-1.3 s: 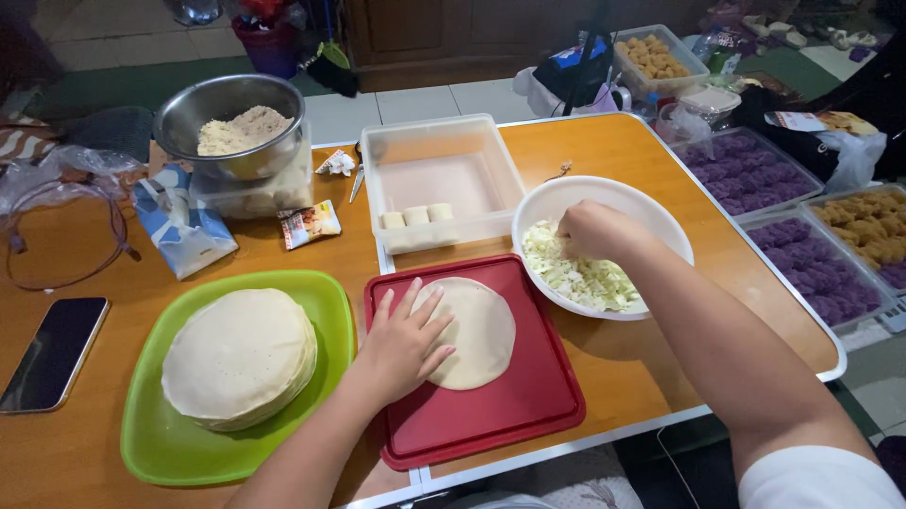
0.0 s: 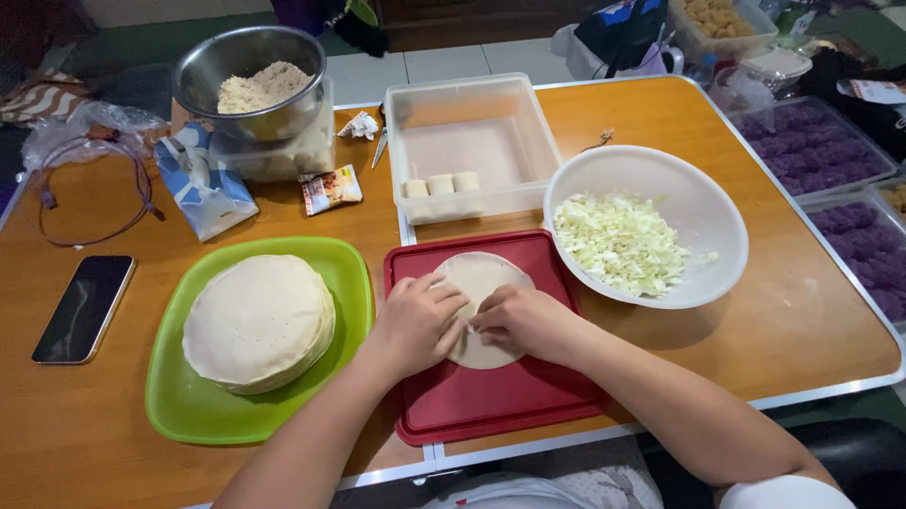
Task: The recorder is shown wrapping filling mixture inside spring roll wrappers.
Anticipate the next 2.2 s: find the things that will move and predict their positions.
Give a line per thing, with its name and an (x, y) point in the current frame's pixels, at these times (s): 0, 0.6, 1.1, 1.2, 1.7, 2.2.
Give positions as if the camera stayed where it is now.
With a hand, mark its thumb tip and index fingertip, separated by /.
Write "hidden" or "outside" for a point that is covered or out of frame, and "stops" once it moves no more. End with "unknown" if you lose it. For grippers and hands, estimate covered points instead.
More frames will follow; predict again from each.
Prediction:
left hand: (461, 325)/(465, 302) (474, 340)/(472, 327) (471, 337)/(472, 325) (470, 335)/(471, 325) (472, 343)/(477, 333) (472, 343)/(472, 332)
right hand: (486, 343)/(477, 329) (495, 334)/(484, 320) (500, 324)/(484, 312) (501, 324)/(487, 311) (494, 340)/(488, 324) (493, 346)/(483, 316)

